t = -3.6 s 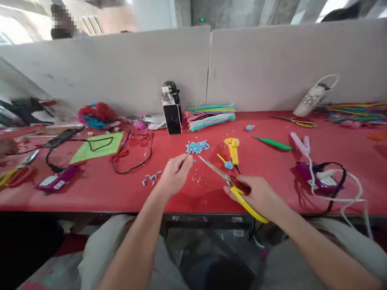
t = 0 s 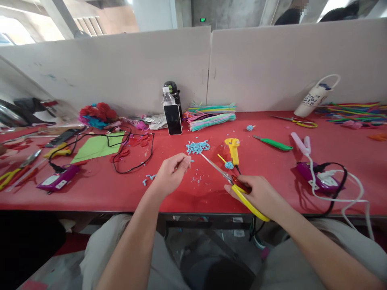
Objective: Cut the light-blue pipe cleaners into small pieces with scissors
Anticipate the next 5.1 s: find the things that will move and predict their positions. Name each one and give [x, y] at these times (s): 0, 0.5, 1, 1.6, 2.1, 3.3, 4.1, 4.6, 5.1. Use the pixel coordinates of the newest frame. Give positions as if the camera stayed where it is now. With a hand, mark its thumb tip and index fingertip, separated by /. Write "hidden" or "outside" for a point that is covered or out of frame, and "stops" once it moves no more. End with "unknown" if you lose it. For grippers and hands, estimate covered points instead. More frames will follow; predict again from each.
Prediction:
scissors with yellow and red handles: [235, 182] [240, 182] [244, 176] [256, 173] [258, 172] [246, 167] [235, 177] [233, 183] [232, 183]
left hand: [190, 159]/[186, 170] [156, 170]/[146, 183] [160, 179]/[160, 180] [177, 170]/[178, 171] [180, 170]/[180, 171] [188, 153]/[188, 153] [191, 175]/[191, 174] [189, 175]/[190, 184] [195, 177]/[194, 186]
right hand: [230, 191]/[246, 195] [236, 191]/[250, 195] [243, 183]/[250, 186] [253, 181]/[267, 186] [255, 179]/[269, 184] [247, 173]/[256, 176] [233, 186]/[240, 181] [232, 189]/[241, 185] [231, 189]/[240, 186]

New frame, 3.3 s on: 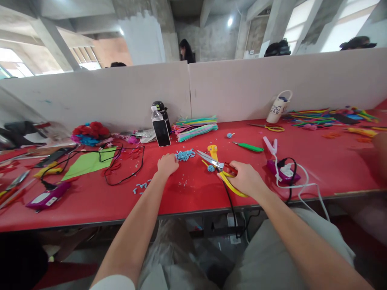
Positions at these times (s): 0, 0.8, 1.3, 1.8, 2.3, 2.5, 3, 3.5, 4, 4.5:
scissors with yellow and red handles: [223, 169] [215, 179] [214, 185] [214, 185] [214, 184] [214, 186] [217, 186] [215, 191] stops
small light-blue pipe cleaner piece: hidden [179, 178] [176, 180] [182, 180] [181, 181] [182, 182] [180, 172] [184, 175] stops
left hand: [176, 162]/[176, 162] [177, 181]/[177, 180] [174, 180]/[176, 189] [179, 181]/[179, 190] [179, 181]/[180, 189] [178, 181]/[180, 189] [175, 173]/[183, 179] [180, 177]/[188, 185] [181, 177]/[189, 183] [185, 178]/[189, 182]
right hand: [223, 174]/[231, 176] [214, 187]/[220, 182] [213, 189]/[221, 186] [213, 190]/[221, 187] [215, 192]/[220, 187] [215, 191]/[221, 188] [213, 192]/[225, 192] [212, 197]/[224, 198] stops

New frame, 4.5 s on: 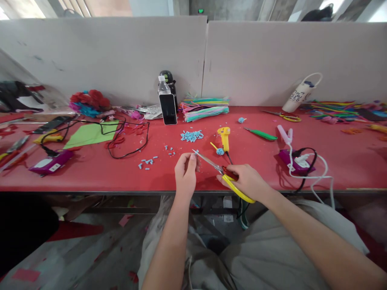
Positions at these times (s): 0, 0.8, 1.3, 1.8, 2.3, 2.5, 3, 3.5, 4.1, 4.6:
scissors with yellow and red handles: [225, 173] [223, 173] [223, 173] [224, 173] [224, 173] [227, 172] [233, 168] [233, 163] [226, 173] [226, 174]
small light-blue pipe cleaner piece: [197, 152] [195, 152] [196, 152] [197, 153] [198, 152] [203, 150] [209, 146] [202, 152] [193, 162] [193, 162]
left hand: [194, 156]/[198, 160] [192, 156]/[196, 161] [194, 156]/[197, 161] [194, 157]/[197, 162] [196, 156]/[199, 161] [200, 153]/[203, 159] [209, 147]/[210, 153] [201, 153]/[203, 159] [189, 164]/[190, 170] [190, 164]/[190, 170]
right hand: [222, 178]/[234, 181] [221, 180]/[233, 181] [221, 179]/[232, 182] [220, 178]/[231, 181] [221, 178]/[231, 183] [225, 177]/[234, 183] [230, 173]/[238, 180] [230, 171]/[238, 175] [225, 178]/[234, 179] [225, 179]/[234, 180]

